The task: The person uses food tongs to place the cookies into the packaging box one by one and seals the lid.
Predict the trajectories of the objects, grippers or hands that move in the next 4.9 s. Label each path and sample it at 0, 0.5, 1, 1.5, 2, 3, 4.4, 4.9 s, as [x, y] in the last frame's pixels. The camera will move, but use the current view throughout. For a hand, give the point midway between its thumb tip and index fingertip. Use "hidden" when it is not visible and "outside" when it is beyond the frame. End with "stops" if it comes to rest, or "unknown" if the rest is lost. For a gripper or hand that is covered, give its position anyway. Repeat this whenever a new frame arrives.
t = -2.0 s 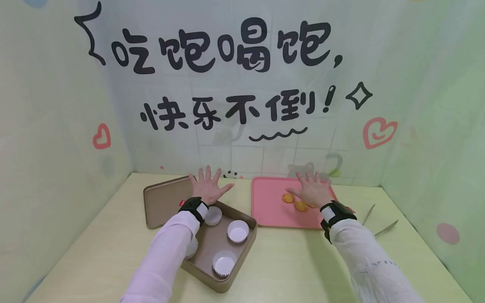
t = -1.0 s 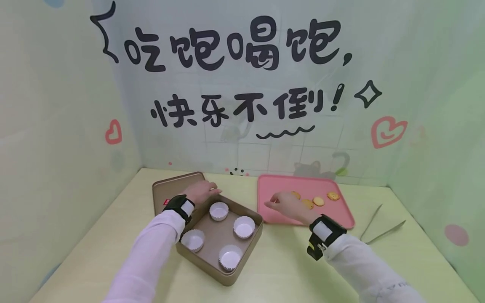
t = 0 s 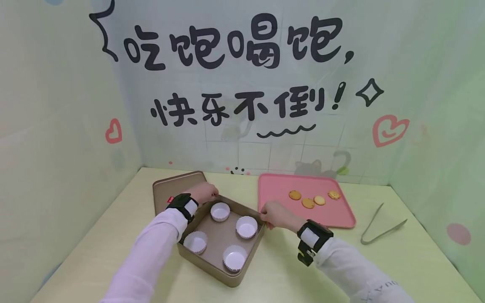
brown square tin box with paper cups: [223, 241] [231, 245] [245, 248] [260, 251] [277, 251] [292, 252] stops
left hand: [214, 197] [215, 200] [222, 207] [231, 211] [242, 213] [251, 221] [250, 231] [250, 232]
right hand: [259, 218] [268, 218] [279, 217] [287, 216] [298, 216] [309, 218] [366, 217] [365, 225]

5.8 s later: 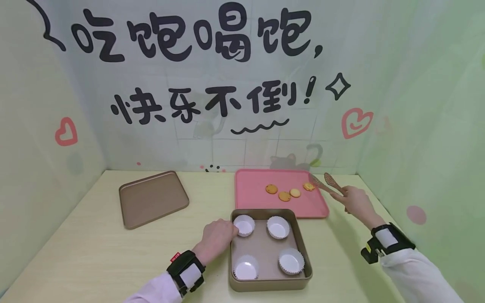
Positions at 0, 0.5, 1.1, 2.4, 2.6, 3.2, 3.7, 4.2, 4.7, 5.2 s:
metal food tongs: [333, 190] [315, 195] [313, 196] [313, 193] [311, 190] [276, 213] [264, 222] [264, 222] [293, 194] [301, 196]
small pale round cookie: [295, 193] [295, 193] [295, 193] [297, 188] [295, 183] [255, 208] [243, 220] [243, 225] stops
right hand: [329, 197] [311, 199] [309, 201] [307, 196] [306, 194] [279, 218] [267, 224] [265, 224] [294, 201] [301, 202]

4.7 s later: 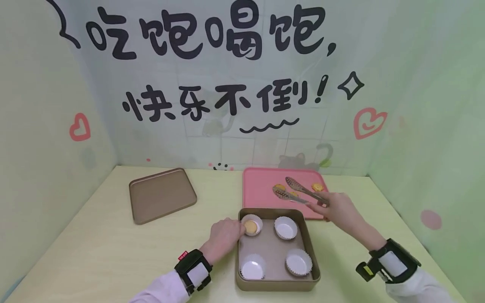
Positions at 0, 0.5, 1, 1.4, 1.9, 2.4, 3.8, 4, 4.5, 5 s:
metal food tongs: [303, 195] [310, 197] [310, 200] [309, 199] [309, 197] [312, 201] [304, 211] [304, 196] [298, 192] [296, 191]
golden chocolate chip cookie: [292, 195] [292, 195] [292, 195] [293, 195] [294, 193] [291, 193] [284, 232] stops
right hand: [303, 202] [310, 204] [309, 205] [308, 205] [309, 204] [311, 207] [307, 218] [306, 204] [298, 196] [295, 196]

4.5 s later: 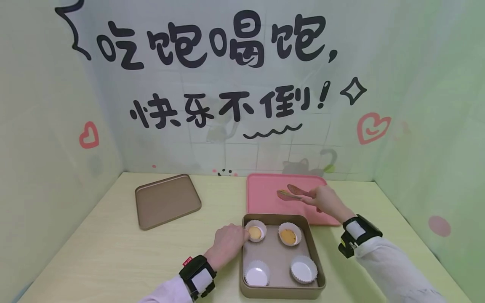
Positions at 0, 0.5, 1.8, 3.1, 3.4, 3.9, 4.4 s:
metal food tongs: [302, 196] [300, 196] [304, 197] [284, 262] [283, 268] [284, 264] [331, 202]
golden brown chocolate chip cookie: [284, 194] [284, 194] [287, 192] [260, 262] [258, 270] [259, 276] [259, 276]
right hand: [302, 200] [299, 200] [302, 201] [286, 258] [285, 266] [289, 261] [331, 207]

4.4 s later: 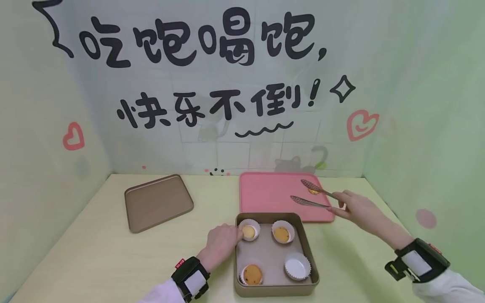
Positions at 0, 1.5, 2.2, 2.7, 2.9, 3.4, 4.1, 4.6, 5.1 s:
metal food tongs: [323, 199] [327, 191] [326, 191] [327, 192] [327, 198] [331, 235] [324, 260] [319, 260] [334, 213]
yellow swirl butter cookie: [314, 190] [314, 190] [313, 187] [309, 186] [306, 191] [303, 226] [297, 261] [292, 268] [292, 269]
right hand: [323, 203] [323, 197] [321, 197] [323, 198] [324, 204] [331, 235] [327, 264] [322, 261] [332, 223]

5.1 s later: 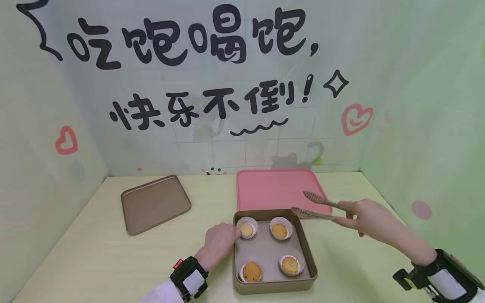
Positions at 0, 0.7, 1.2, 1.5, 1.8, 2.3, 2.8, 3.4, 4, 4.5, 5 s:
brown tin lid: [155, 205] [155, 205] [155, 205] [155, 205] [155, 205] [155, 205] [155, 205] [155, 205] [155, 205] [157, 199] [210, 184]
metal food tongs: [328, 210] [356, 201] [355, 207] [354, 216] stops
left hand: [229, 235] [229, 235] [229, 235] [229, 235] [229, 235] [229, 235] [229, 234] [152, 219] [127, 228] [131, 223] [178, 212]
right hand: [328, 219] [350, 208] [351, 213] [347, 219] [345, 211] [301, 220] [297, 229] stops

